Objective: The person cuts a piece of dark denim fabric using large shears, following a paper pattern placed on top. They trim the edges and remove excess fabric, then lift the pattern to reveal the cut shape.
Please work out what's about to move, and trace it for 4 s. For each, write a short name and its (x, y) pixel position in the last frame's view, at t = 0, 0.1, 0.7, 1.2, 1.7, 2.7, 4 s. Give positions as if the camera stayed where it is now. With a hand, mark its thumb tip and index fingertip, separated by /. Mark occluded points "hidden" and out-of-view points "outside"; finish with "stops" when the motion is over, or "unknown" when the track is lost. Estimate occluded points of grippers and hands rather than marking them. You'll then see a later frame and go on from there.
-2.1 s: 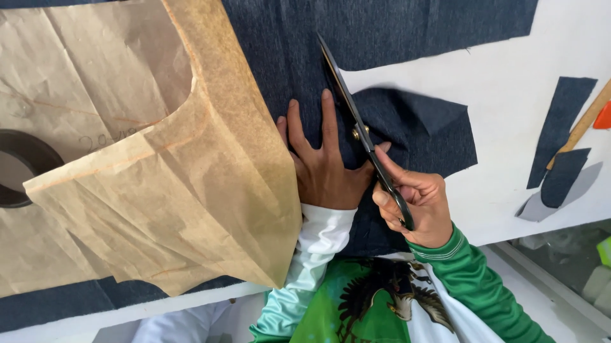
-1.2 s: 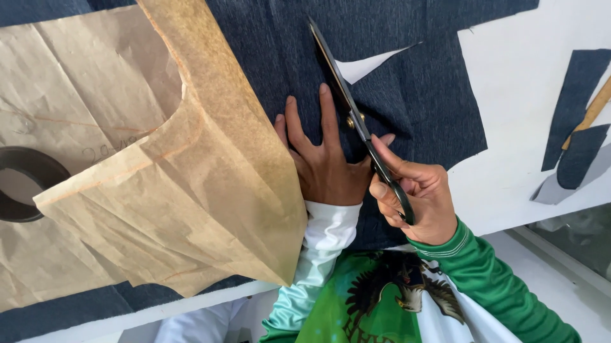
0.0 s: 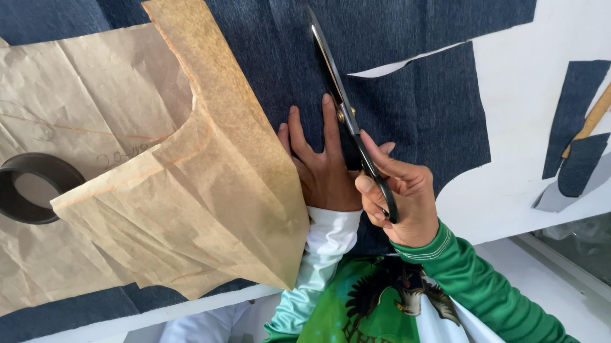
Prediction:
large black shears: (350, 121) (350, 121) (345, 109) (343, 100) (343, 100) (377, 113) (547, 139)
left hand: (395, 141)/(328, 99) (395, 143)/(328, 101) (356, 123)/(328, 91) (350, 122)/(325, 98) (353, 127)/(327, 96) (385, 167)/(355, 130) (282, 197)/(245, 163)
right hand: (360, 185)/(362, 136) (358, 186)/(362, 136) (350, 174)/(358, 130) (348, 166)/(354, 122) (349, 165)/(356, 121) (394, 171)/(391, 128) (565, 189)/(555, 146)

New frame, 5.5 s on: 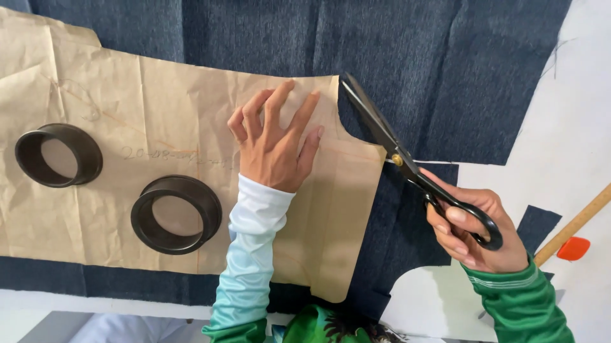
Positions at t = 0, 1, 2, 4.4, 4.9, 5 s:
large black shears: (405, 163) (409, 170) (470, 102) (468, 84) (447, 83) (438, 81)
left hand: (316, 123)/(315, 97) (314, 121)/(319, 93) (298, 124)/(323, 92) (295, 115)/(312, 94) (294, 118)/(313, 94) (298, 115)/(312, 95)
right hand: (450, 216)/(426, 173) (446, 232)/(428, 186) (542, 144)/(485, 98) (548, 117)/(487, 77) (510, 112)/(461, 73) (504, 111)/(449, 71)

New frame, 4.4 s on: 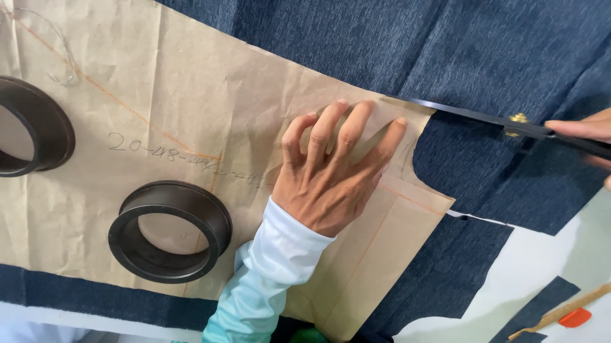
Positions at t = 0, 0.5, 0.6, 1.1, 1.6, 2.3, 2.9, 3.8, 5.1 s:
large black shears: (523, 129) (516, 129) (515, 129) (510, 119) (488, 130) (464, 135) (467, 133) (451, 120) (422, 108)
left hand: (363, 144)/(397, 125) (357, 145)/(399, 126) (364, 143)/(398, 127) (361, 139)/(384, 133) (372, 153)/(372, 146) (371, 156)/(366, 149) (305, 144)/(266, 91) (309, 144)/(275, 88) (273, 124)/(257, 89)
right hand: (602, 190)/(546, 127) (583, 185)/(538, 123) (587, 186)/(536, 122) (581, 179)/(532, 114) (547, 195)/(508, 129) (509, 195)/(487, 129) (524, 196)/(488, 132) (499, 190)/(476, 122) (465, 172)/(445, 109)

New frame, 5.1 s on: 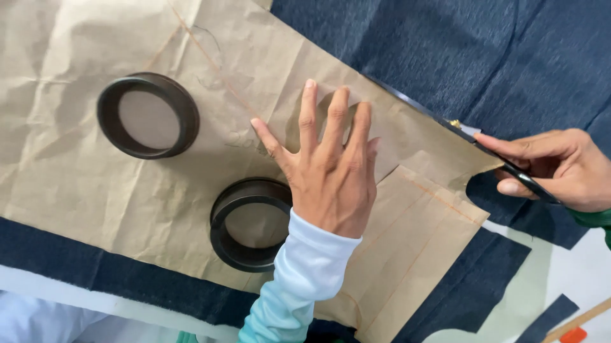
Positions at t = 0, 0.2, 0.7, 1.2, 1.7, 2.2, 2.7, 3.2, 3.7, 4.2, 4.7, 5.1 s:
large black shears: (464, 135) (459, 131) (460, 135) (447, 135) (449, 137) (436, 128) (425, 122) (420, 116) (410, 110) (407, 105) (407, 105) (414, 99)
left hand: (373, 135)/(368, 107) (329, 124)/(339, 117) (313, 145)/(306, 68) (316, 152)/(275, 63) (320, 151)/(280, 53) (319, 152)/(286, 47) (318, 156)/(287, 41) (317, 151)/(286, 36) (314, 152)/(277, 58) (313, 150)/(276, 56) (314, 152)/(278, 53) (320, 150)/(278, 56)
right hand: (500, 190)/(484, 138) (493, 188)/(478, 135) (503, 187)/(483, 135) (487, 191)/(468, 138) (487, 191)/(471, 139) (479, 183)/(459, 130) (462, 176)/(446, 121) (458, 170)/(444, 117) (447, 171)/(432, 114) (442, 162)/(430, 107) (442, 163)/(428, 107) (448, 160)/(436, 103)

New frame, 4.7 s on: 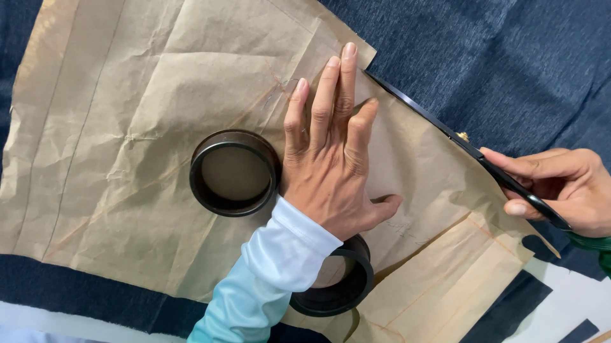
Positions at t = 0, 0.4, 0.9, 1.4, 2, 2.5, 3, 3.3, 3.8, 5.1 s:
large black shears: (467, 147) (473, 140) (499, 154) (429, 194) (352, 209) (331, 196) (317, 187) (316, 183) (317, 186) (316, 176)
left hand: (386, 199)/(374, 111) (391, 197)/(371, 113) (394, 192)/(364, 108) (399, 172)/(380, 74) (294, 44)/(316, 52) (323, 47)/(365, 27) (324, 39)/(375, 27) (325, 36)/(372, 25) (323, 39)/(369, 22) (320, 46)/(375, 25)
right hand: (504, 209)/(489, 151) (508, 204)/(497, 146) (548, 221)/(520, 158) (440, 271)/(442, 208) (354, 298)/(358, 225) (288, 271)/(329, 224) (253, 228)/(310, 208) (255, 222)/(307, 202) (259, 228)/(305, 204) (245, 218)/(307, 198)

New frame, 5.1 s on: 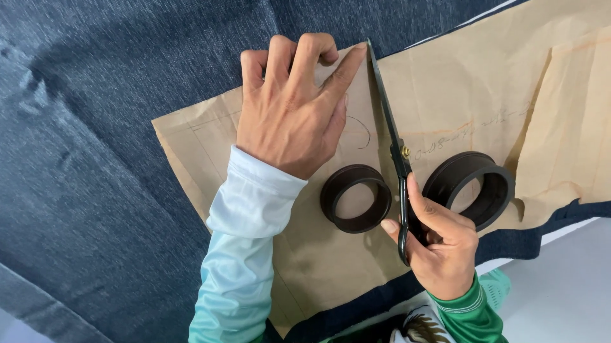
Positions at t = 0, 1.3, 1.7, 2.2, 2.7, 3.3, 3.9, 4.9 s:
large black shears: (400, 156) (465, 119) (520, 33) outside outside outside (486, 3) (462, 15)
left hand: (330, 91)/(356, 48) (323, 93)/(333, 83) (345, 107)/(336, 87) (350, 104)/(344, 80) (354, 104)/(341, 93) (346, 130)/(336, 93) (339, 134)/(332, 89) (333, 128)/(298, 106)
right hand: (383, 222)/(410, 177) (518, 191)/(484, 134) outside/(555, 22) outside outside (595, 1)/outside (586, 10)/outside (556, 30)/outside

